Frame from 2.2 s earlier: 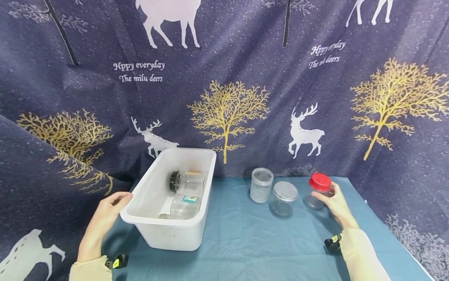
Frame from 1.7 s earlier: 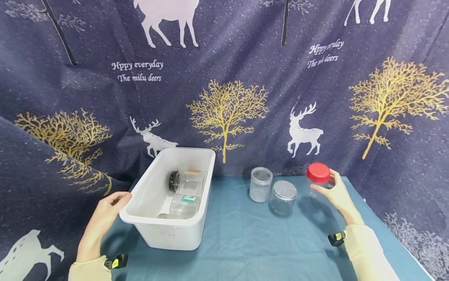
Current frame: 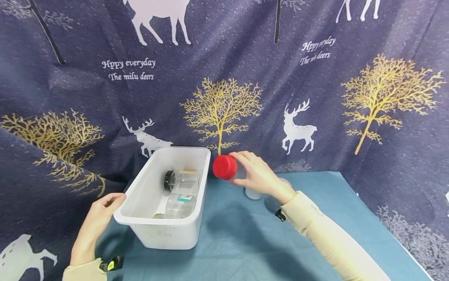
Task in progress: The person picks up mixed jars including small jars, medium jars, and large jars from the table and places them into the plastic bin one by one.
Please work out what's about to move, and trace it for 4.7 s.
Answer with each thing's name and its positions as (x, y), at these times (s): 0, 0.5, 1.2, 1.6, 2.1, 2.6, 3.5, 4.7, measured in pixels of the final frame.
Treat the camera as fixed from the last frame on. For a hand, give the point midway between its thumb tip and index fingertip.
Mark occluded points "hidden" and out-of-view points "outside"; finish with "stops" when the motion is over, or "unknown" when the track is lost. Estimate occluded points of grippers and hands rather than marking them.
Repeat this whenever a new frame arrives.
clear jar with red lid: (229, 169) (202, 158) (165, 184) (160, 197) (160, 201) (162, 204) (167, 204) (167, 204)
right hand: (229, 169) (201, 157) (163, 184) (156, 196) (156, 203) (158, 205) (163, 190) (261, 170)

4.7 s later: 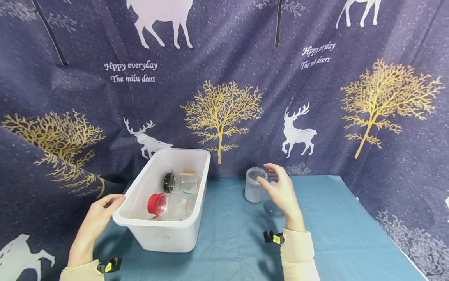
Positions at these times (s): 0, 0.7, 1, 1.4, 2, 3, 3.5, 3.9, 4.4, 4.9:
clear jar with silver lid: (273, 204) (273, 204) (273, 204) (278, 198) (277, 198) (279, 190) (276, 186) (264, 181) (229, 177) (191, 170)
right hand: (261, 172) (290, 185) (286, 191) (284, 193) (281, 194) (283, 187) (280, 182) (267, 178) (226, 179) (189, 172)

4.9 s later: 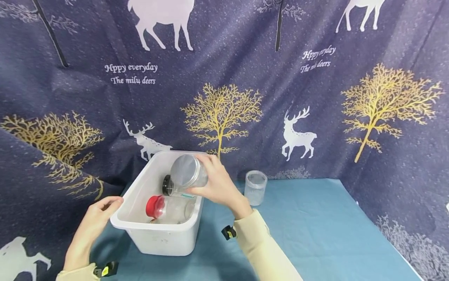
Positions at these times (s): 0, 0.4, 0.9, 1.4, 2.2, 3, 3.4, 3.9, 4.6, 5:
clear jar with silver lid: (190, 173) (177, 173) (172, 176) (173, 181) (175, 183) (179, 184) stops
right hand: (188, 175) (174, 173) (163, 177) (163, 182) (167, 184) (163, 183) (171, 178) (209, 172) (258, 176) (264, 180)

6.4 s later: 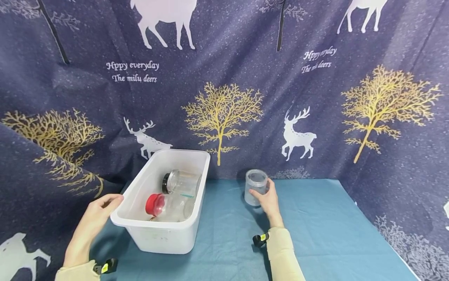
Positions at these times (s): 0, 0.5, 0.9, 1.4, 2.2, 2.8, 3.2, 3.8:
clear jar with transparent lid: (255, 187) (256, 185) (255, 181) (250, 173) (225, 156) (207, 151) (195, 149) (185, 152)
right hand: (259, 185) (259, 181) (257, 178) (252, 168) (225, 158) (204, 151) (190, 150) (179, 152)

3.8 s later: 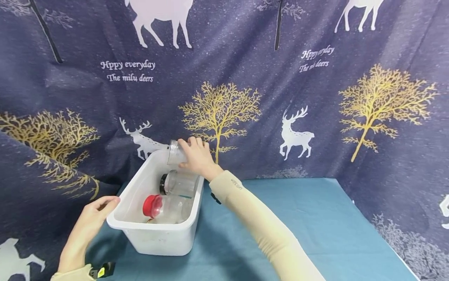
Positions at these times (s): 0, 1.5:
clear jar with transparent lid: (182, 153) (177, 166)

